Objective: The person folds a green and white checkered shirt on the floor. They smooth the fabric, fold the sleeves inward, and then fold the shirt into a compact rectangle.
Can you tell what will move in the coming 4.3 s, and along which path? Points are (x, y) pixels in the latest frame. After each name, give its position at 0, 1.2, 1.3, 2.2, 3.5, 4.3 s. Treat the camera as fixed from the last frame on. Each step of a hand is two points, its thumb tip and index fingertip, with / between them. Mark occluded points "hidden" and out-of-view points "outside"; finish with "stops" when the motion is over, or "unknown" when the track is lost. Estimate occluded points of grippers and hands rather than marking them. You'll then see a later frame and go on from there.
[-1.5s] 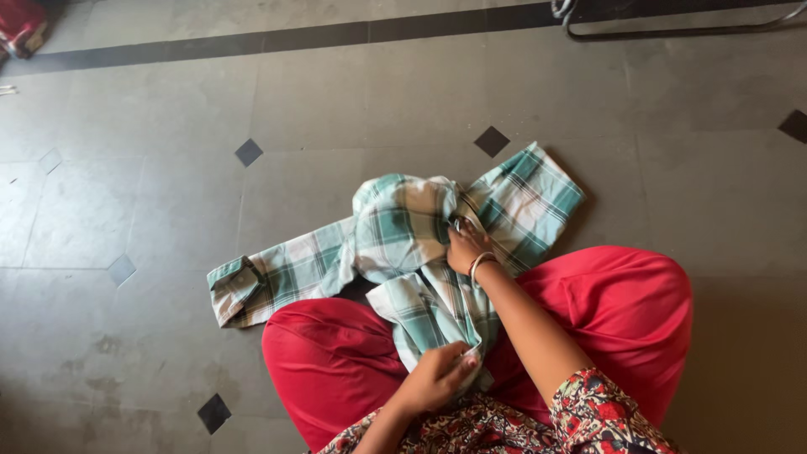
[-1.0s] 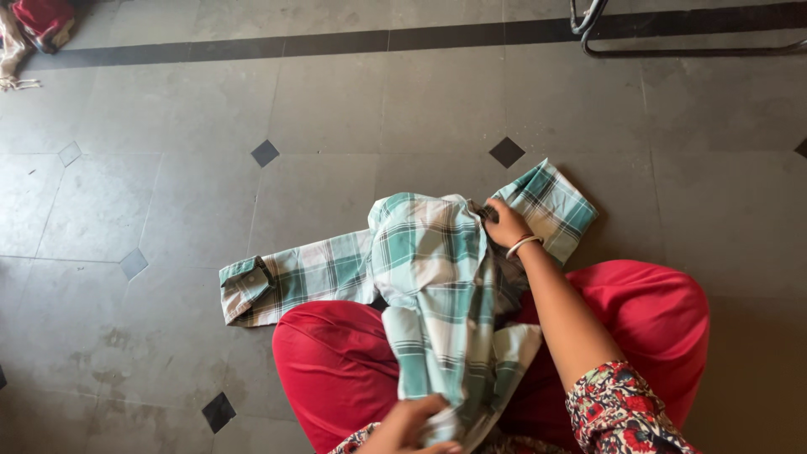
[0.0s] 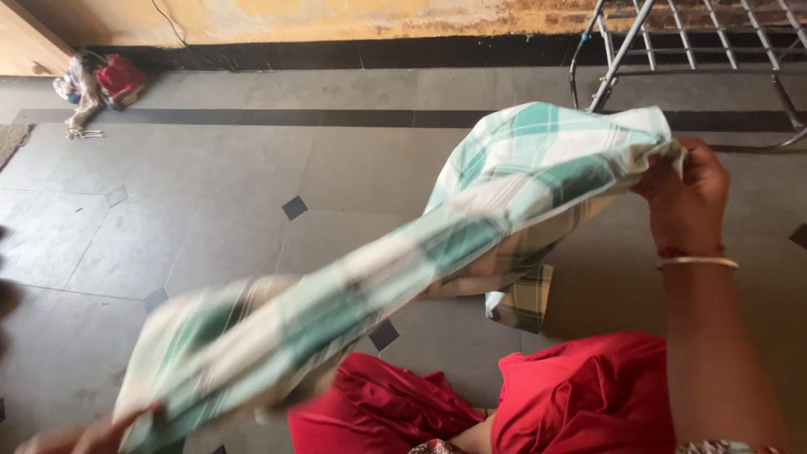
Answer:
green and white checkered shirt: (422, 252) (442, 257) (441, 255) (443, 262) (446, 266) (461, 266)
right hand: (648, 157)/(648, 148) (553, 241)/(570, 229) (510, 254)/(521, 233) (476, 206)/(483, 192) (495, 196)/(502, 180) (484, 253)/(489, 230)

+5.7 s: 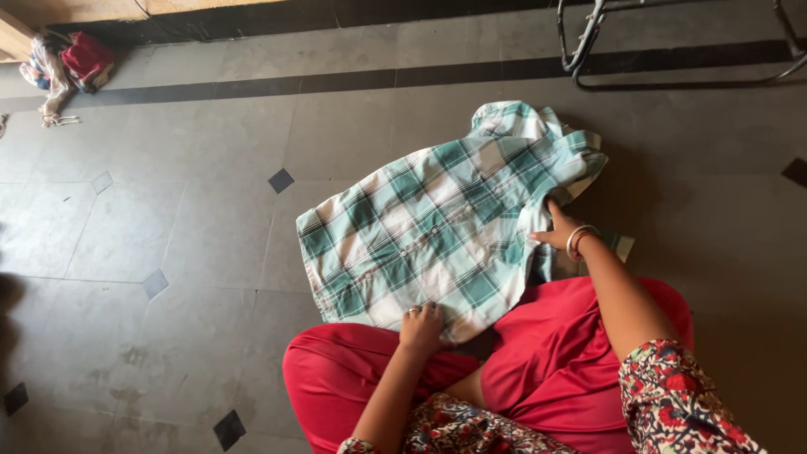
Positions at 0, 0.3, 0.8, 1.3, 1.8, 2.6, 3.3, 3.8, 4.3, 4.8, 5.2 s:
green and white checkered shirt: (441, 227) (445, 222) (446, 214) (452, 213) (534, 292) (344, 85) (343, 215) (335, 233) (335, 232) (349, 227) (347, 222)
left hand: (451, 345)/(438, 305) (436, 317)/(434, 305) (393, 277)/(371, 268) (355, 285)/(346, 271) (352, 405)/(339, 387) (253, 254)/(243, 238) (282, 332)/(285, 331) (254, 374)/(252, 358) (314, 328)/(290, 311) (305, 345)/(276, 327) (310, 327)/(286, 309)
right hand: (531, 236)/(550, 198) (546, 207)/(549, 203) (561, 251)/(564, 232) (609, 179)/(573, 193) (719, 150)/(661, 141) (602, 93)/(599, 93) (542, 250)/(548, 231) (524, 260)/(524, 248) (463, 209)/(445, 192) (508, 228)/(511, 201) (396, 278)/(389, 250)

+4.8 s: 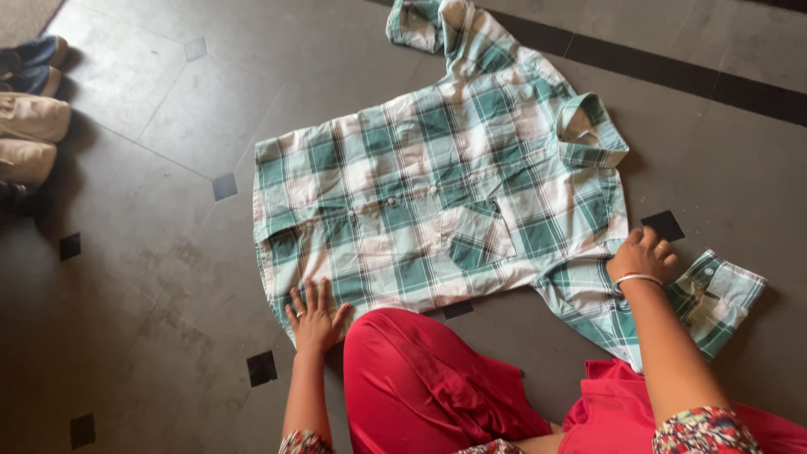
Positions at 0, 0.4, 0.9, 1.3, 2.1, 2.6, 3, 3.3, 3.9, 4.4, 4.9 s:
left hand: (352, 304)/(328, 275) (363, 287)/(342, 260) (364, 272)/(340, 249) (387, 254)/(372, 225) (288, 284)/(258, 270) (368, 182)/(360, 176) (317, 164)/(304, 154) (373, 155)/(361, 135) (369, 153)/(353, 131) (385, 169)/(372, 144) (348, 196)/(332, 173)
right hand: (614, 256)/(631, 227) (469, 268)/(472, 237) (496, 253)/(510, 222) (434, 246)/(439, 218) (606, 200)/(630, 176) (429, 167)/(428, 138) (514, 110)/(527, 74) (449, 141)/(447, 115) (428, 144)/(431, 120) (408, 171)/(405, 143) (476, 167)/(480, 148)

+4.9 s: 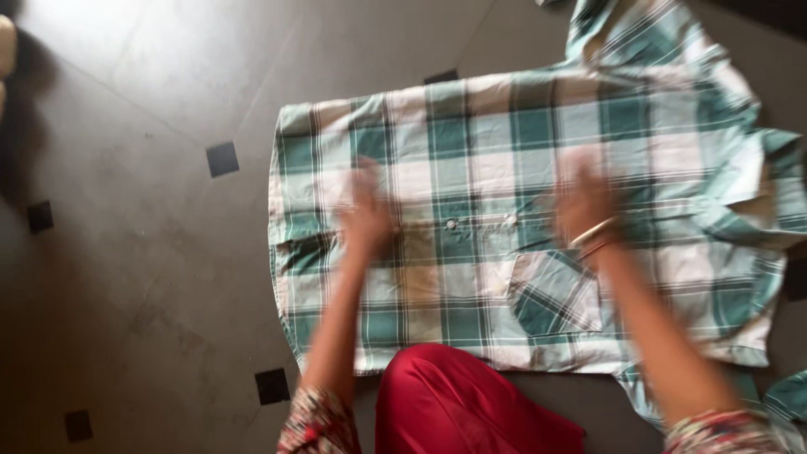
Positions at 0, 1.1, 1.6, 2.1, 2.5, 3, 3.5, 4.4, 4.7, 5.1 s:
green and white checkered shirt: (517, 221) (517, 226) (499, 213) (513, 238) (518, 259) (517, 273) (519, 289) (571, 352) (572, 346) (558, 297)
left hand: (393, 201)/(377, 168) (339, 330)/(302, 301) (343, 373)/(315, 350) (556, 407)/(563, 393) (646, 431)/(632, 398) (650, 449)/(623, 385) (631, 420)/(628, 420) outside outside outside
right hand: (567, 192)/(578, 164) (671, 312)/(729, 282) (696, 392)/(727, 390) (772, 419)/(779, 418) (750, 423)/(744, 407) (799, 453)/(751, 435) outside/(732, 444) outside outside outside/(610, 425)

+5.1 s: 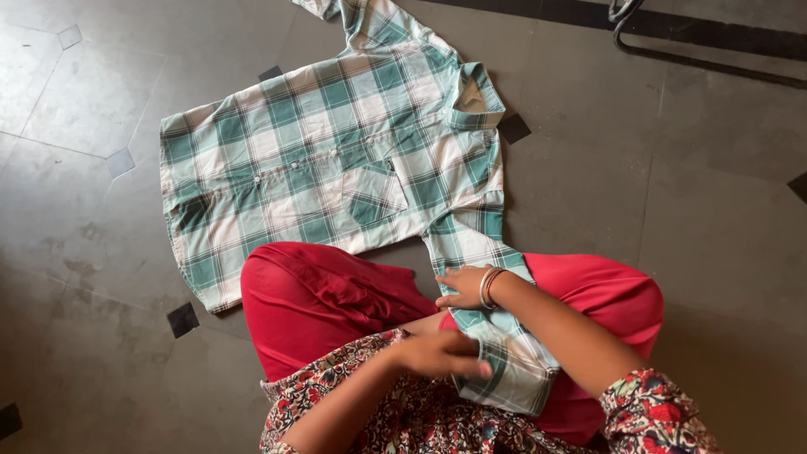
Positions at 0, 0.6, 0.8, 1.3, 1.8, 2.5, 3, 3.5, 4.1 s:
green and white checkered shirt: (334, 161) (333, 160) (344, 161) (338, 160) (335, 157) (338, 151) (344, 159) (431, 183) (403, 210)
left hand: (490, 377)/(483, 376) (496, 420)/(500, 414) (478, 428)/(477, 423) (444, 433)/(451, 424) (419, 242)/(411, 210) (340, 235)/(315, 190) (358, 266)/(353, 212) (359, 239)/(370, 217) (316, 239)/(338, 205)
right hand: (443, 304)/(442, 280) (472, 223)/(476, 207) (499, 217)/(511, 194) (479, 221)/(510, 196) (445, 260)/(446, 207) (461, 223)/(467, 197) (481, 193)/(486, 203) (629, 214)/(607, 211) (455, 270)/(473, 293)

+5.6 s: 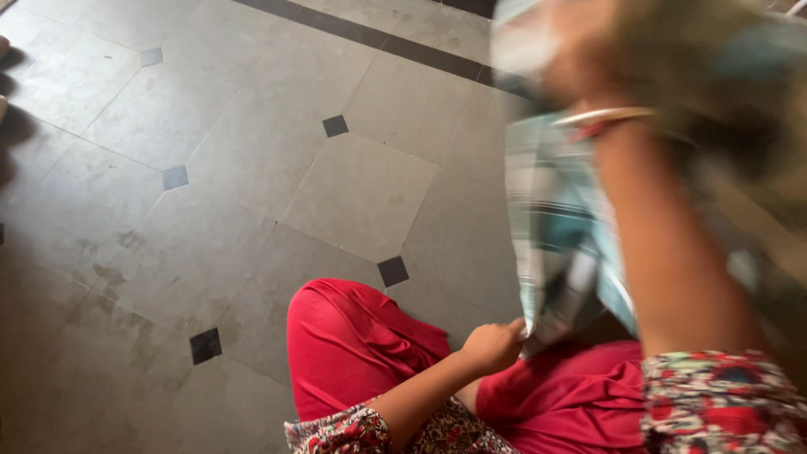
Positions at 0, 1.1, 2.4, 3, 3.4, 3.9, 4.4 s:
green and white checkered shirt: (580, 189) (424, 164) (473, 200) (461, 198) (454, 195) stops
left hand: (520, 343)/(520, 330) (399, 249)/(383, 219) (324, 172)/(307, 169) (401, 274)/(387, 255) (350, 254)/(348, 253) (309, 279)/(308, 276) (305, 256)/(311, 255)
right hand: (406, 77)/(395, 41) (501, 275)/(498, 274) (480, 345)/(504, 277) (482, 343)/(504, 273) (513, 323)/(518, 282) (554, 302)/(552, 302) (535, 290)/(535, 280)

